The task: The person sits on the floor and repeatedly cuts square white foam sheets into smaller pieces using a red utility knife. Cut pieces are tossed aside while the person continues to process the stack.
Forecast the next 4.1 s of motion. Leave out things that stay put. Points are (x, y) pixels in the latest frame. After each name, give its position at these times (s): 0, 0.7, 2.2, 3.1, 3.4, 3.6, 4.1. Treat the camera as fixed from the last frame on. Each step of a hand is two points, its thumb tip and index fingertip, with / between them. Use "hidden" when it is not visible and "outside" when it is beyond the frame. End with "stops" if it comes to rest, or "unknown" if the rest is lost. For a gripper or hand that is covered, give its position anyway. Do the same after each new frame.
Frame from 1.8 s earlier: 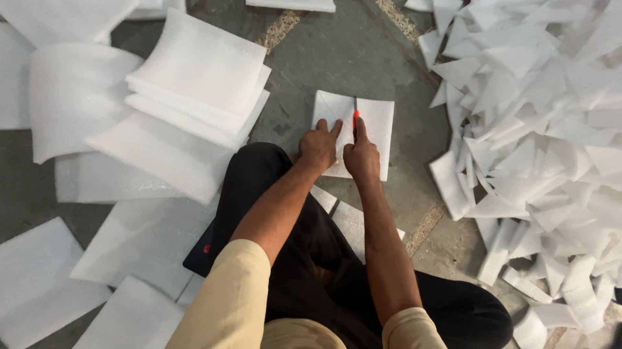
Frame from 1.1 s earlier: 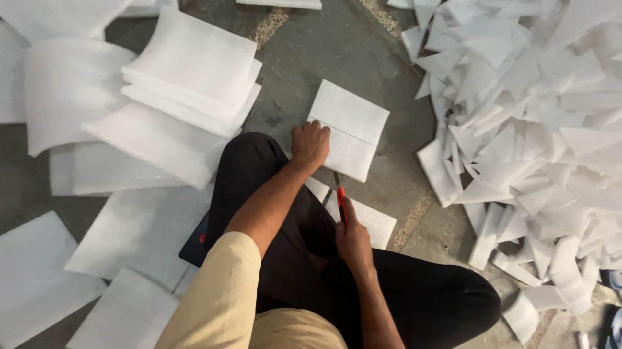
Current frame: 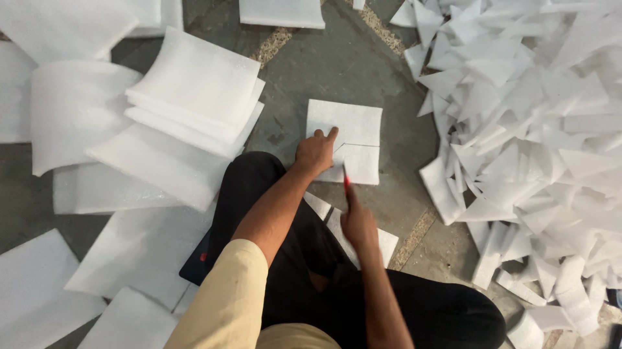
red utility knife: (347, 184) (394, 173) (356, 205) (425, 202) (405, 206) (447, 219) (473, 240)
square white foam sheet: (344, 142) (353, 159) (340, 190) (323, 180) (381, 248) (371, 259) hidden
left hand: (329, 160)/(334, 126) (330, 149)/(319, 123) (343, 177)/(340, 153) (327, 179)/(325, 161) (383, 265)/(389, 204) (377, 272)/(399, 221) (595, 205)/outside
right hand: (349, 208)/(350, 178) (377, 180)/(379, 180) (343, 210)/(358, 199) (399, 206)/(405, 209) (399, 214)/(399, 205) (440, 218)/(437, 208) (474, 235)/(463, 223)

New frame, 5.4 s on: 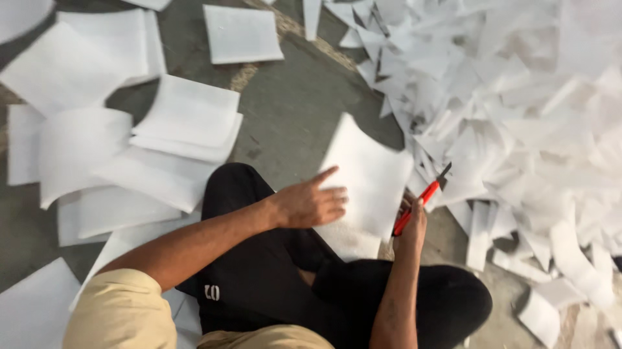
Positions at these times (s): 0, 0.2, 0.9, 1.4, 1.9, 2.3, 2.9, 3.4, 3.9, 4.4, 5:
red utility knife: (424, 198) (440, 200) (422, 199) (396, 193) (319, 165) (306, 118) (308, 144) (323, 212) (312, 128) (308, 125) (319, 200)
square white foam sheet: (363, 180) (381, 187) (368, 223) (302, 138) (309, 145) (309, 146) (310, 146) (307, 143) (311, 150) (308, 148) (314, 146)
left hand: (332, 206)/(333, 207) (340, 220)/(350, 204) (366, 181)/(368, 182) (295, 149)/(260, 130) (294, 174)/(296, 135) (298, 168)/(298, 133) (299, 172)/(301, 135) (302, 184)/(305, 147) (300, 176)/(300, 137) (303, 177)/(301, 135) (307, 173)/(298, 142)
right hand: (415, 198)/(404, 194) (412, 199)/(414, 194) (389, 199)/(390, 202) (375, 206)/(389, 192) (320, 190)/(327, 166) (309, 139)/(311, 119) (313, 163)/(311, 141) (327, 235)/(329, 211) (315, 150)/(316, 129) (313, 145)/(311, 126) (324, 225)/(327, 201)

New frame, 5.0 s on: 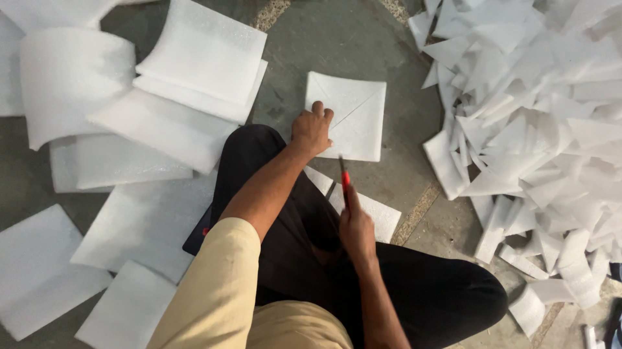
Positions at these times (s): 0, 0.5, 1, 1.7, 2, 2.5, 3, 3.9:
red utility knife: (345, 181) (345, 102) (345, 190) (348, 139) (350, 100) (346, 153) (388, 161) (385, 152)
square white foam sheet: (345, 116) (342, 119) (345, 120) (344, 118) (345, 118) (344, 117) (355, 135) (360, 143)
left hand: (331, 145)/(327, 107) (327, 148)/(327, 105) (329, 145)/(328, 106) (330, 146)/(334, 102) (327, 143)/(333, 102) (328, 138)/(333, 101) (330, 145)/(338, 116) (356, 136)/(351, 119)
right hand: (346, 209)/(353, 184) (346, 129)/(349, 104) (347, 215)/(350, 189) (346, 164)/(354, 138) (349, 127)/(355, 103) (346, 179)/(349, 151) (378, 178)/(381, 175) (364, 158)/(363, 152)

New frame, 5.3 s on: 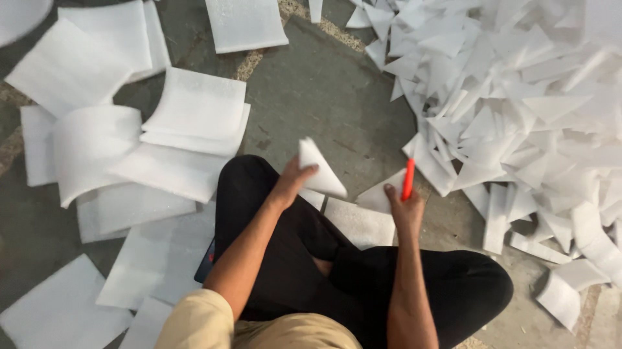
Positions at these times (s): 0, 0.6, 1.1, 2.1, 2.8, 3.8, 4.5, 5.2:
red utility knife: (409, 178) (421, 186) (404, 189) (443, 178) (415, 183) (316, 126) (315, 150) (328, 174)
square white foam sheet: (319, 171) (403, 175) hidden hidden hidden hidden hidden hidden
square white foam sheet: (197, 104) (197, 104) (197, 104) (377, 169) (348, 201) (308, 138) (306, 139) (315, 138)
left hand: (319, 170)/(316, 155) (399, 185)/(430, 138) (285, 133)/(277, 91) (323, 166)/(341, 152) (337, 165)/(340, 166) (303, 167)/(303, 127) (304, 172)/(304, 127) (310, 166)/(307, 131)
right hand: (384, 184)/(391, 195) (422, 183)/(407, 179) (404, 184)/(389, 184) (416, 179)/(416, 178) (394, 183)/(396, 182) (319, 151)/(320, 128) (318, 167)/(315, 145) (332, 197)/(335, 173)

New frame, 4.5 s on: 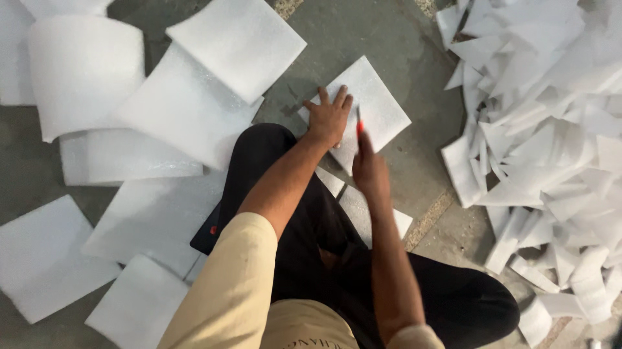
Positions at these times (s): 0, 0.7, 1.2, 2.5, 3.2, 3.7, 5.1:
red utility knife: (361, 130) (369, 162) (366, 81) (369, 103) (358, 210) (371, 129) (416, 156)
square white foam sheet: (356, 114) (366, 116) (360, 121) (367, 119) (368, 117) (369, 119) (376, 148)
left hand: (335, 146)/(349, 93) (343, 140)/(351, 99) (338, 133)/(350, 97) (349, 147)/(350, 103) (349, 133)/(348, 120) (347, 126)/(357, 103) (352, 127)/(336, 95)
right hand: (359, 151)/(363, 124) (366, 190)/(377, 163) (366, 103)/(372, 77) (365, 125)/(373, 103) (359, 234)/(366, 210) (367, 155)/(379, 132) (399, 162)/(398, 158)

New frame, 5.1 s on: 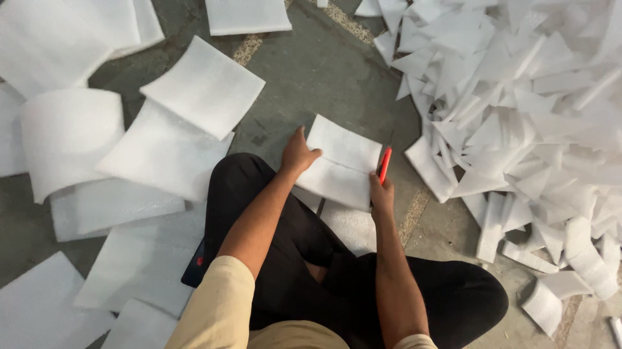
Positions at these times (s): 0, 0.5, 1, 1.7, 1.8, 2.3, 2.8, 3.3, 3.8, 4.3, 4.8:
red utility knife: (385, 165) (375, 165) (364, 173) (383, 176) (405, 174) (428, 179) (453, 185) (397, 181) (430, 173) (445, 190) (357, 182)
square white foam sheet: (340, 163) (343, 159) (328, 157) (334, 172) (322, 151) hidden hidden hidden hidden hidden hidden
square white foam sheet: (204, 87) (204, 87) (204, 87) (204, 87) (204, 87) (204, 87) (211, 79) (310, 99) (382, 210) (321, 133) (309, 122)
left hand: (321, 150)/(302, 126) (338, 153)/(334, 134) (326, 144)/(320, 131) (337, 178)/(325, 149) (332, 157)/(321, 142) (470, 147)/(488, 94) (204, 102)/(148, 88) (264, 102)/(260, 85) (376, 174)/(376, 176) (289, 143)/(270, 144) (297, 139)/(299, 116)
right hand: (370, 173)/(370, 171) (355, 170)/(357, 162) (342, 186)/(352, 175) (363, 192)/(375, 189) (382, 189)/(393, 195) (463, 179)/(477, 177) (432, 193)/(443, 190) (380, 187)/(385, 181) (416, 191)/(407, 182) (421, 192)/(429, 186) (352, 199)/(363, 178)

